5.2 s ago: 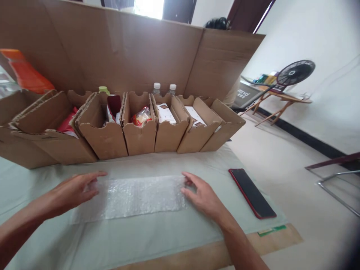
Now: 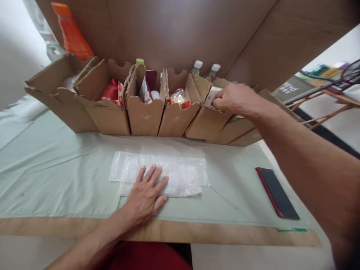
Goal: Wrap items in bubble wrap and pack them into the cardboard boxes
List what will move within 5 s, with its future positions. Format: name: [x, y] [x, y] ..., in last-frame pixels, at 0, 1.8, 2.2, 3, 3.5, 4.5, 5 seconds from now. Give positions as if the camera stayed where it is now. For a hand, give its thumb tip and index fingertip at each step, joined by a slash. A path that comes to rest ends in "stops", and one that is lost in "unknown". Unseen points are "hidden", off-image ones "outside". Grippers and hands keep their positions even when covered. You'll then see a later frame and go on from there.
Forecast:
clear bubble wrap sheet: [213, 96] [202, 225] [178, 174] [162, 160] stops
clear bubble wrap sheet: hidden hidden hidden hidden [191, 111] [186, 208] [162, 180]
left hand: [165, 194]/[167, 179] [169, 213]/[180, 192] [122, 163]/[126, 159] [158, 195]/[164, 173] [157, 187]/[162, 163] [162, 208]/[170, 198] [127, 176]/[132, 161]
right hand: [207, 103]/[207, 108] [199, 225]/[192, 220] [230, 160]/[222, 153] [177, 105]/[172, 105] [207, 103]/[206, 113] [200, 196]/[191, 196] [193, 178]/[193, 176]

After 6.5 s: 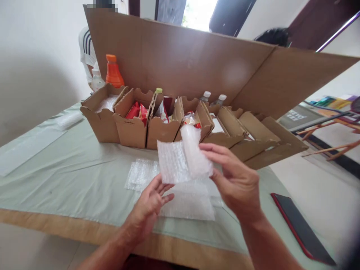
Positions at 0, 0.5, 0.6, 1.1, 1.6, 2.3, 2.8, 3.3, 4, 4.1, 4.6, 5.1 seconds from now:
clear bubble wrap sheet: [184, 157] [181, 208] [184, 214] [199, 245] [176, 181] [173, 175] stops
clear bubble wrap sheet: hidden hidden hidden hidden hidden hidden [131, 110] [173, 178] [179, 207] [181, 210] [179, 218] [176, 196]
left hand: [156, 194]/[170, 174] [168, 221]/[174, 194] [171, 241]/[181, 201] outside [146, 169]/[149, 161] [167, 209]/[167, 185] [165, 206]/[166, 183] [156, 182]/[167, 179] [174, 208]/[171, 200] [172, 209]/[168, 192] [165, 217]/[156, 186] [143, 195]/[136, 170]
right hand: [203, 165]/[199, 156] [228, 210]/[207, 186] [225, 221]/[211, 185] [213, 205]/[209, 192] [205, 181]/[212, 172] [146, 108]/[140, 109] [137, 105]/[139, 110] [188, 193]/[183, 194] [195, 207]/[191, 212] [195, 204]/[192, 212] [193, 216]/[190, 207] [202, 197]/[203, 189]

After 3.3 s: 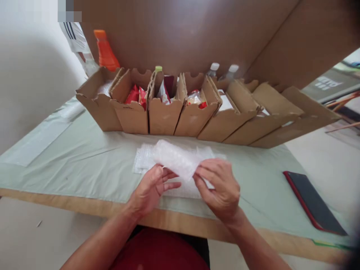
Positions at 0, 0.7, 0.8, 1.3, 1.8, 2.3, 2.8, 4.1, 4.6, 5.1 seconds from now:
clear bubble wrap sheet: [177, 160] [185, 187] [188, 190] [185, 197] [182, 178] [179, 174] [172, 172] [172, 172] hidden hidden
clear bubble wrap sheet: [105, 89] [105, 89] [105, 89] [105, 89] [105, 89] [105, 89] [105, 89] [194, 208] [183, 169] [182, 172]
left hand: [160, 164]/[172, 162] [179, 188]/[177, 182] [178, 189]/[174, 174] [172, 196]/[162, 169] [150, 178]/[142, 155] [173, 196]/[176, 177] [178, 195]/[177, 174] [179, 212]/[183, 186] [159, 166]/[153, 150] [170, 103]/[174, 96]
right hand: [194, 174]/[188, 175] [201, 186]/[198, 191] [202, 184]/[199, 191] [199, 195]/[197, 187] [209, 177]/[211, 170] [194, 183]/[189, 176] unknown

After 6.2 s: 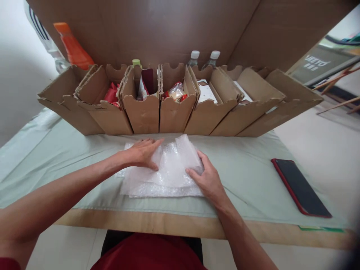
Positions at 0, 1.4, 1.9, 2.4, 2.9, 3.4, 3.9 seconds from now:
clear bubble wrap sheet: [166, 169] hidden [30, 137] [39, 133] hidden hidden hidden
open cardboard box: [284, 103] [284, 103] [284, 103] [284, 103] [284, 103] [283, 109] [290, 137]

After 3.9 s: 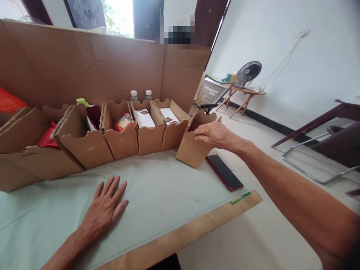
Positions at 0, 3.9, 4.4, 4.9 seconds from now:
open cardboard box: [197, 140] [130, 157] stops
left hand: [123, 201]/[123, 184] outside/[95, 249] outside outside/[1, 247]

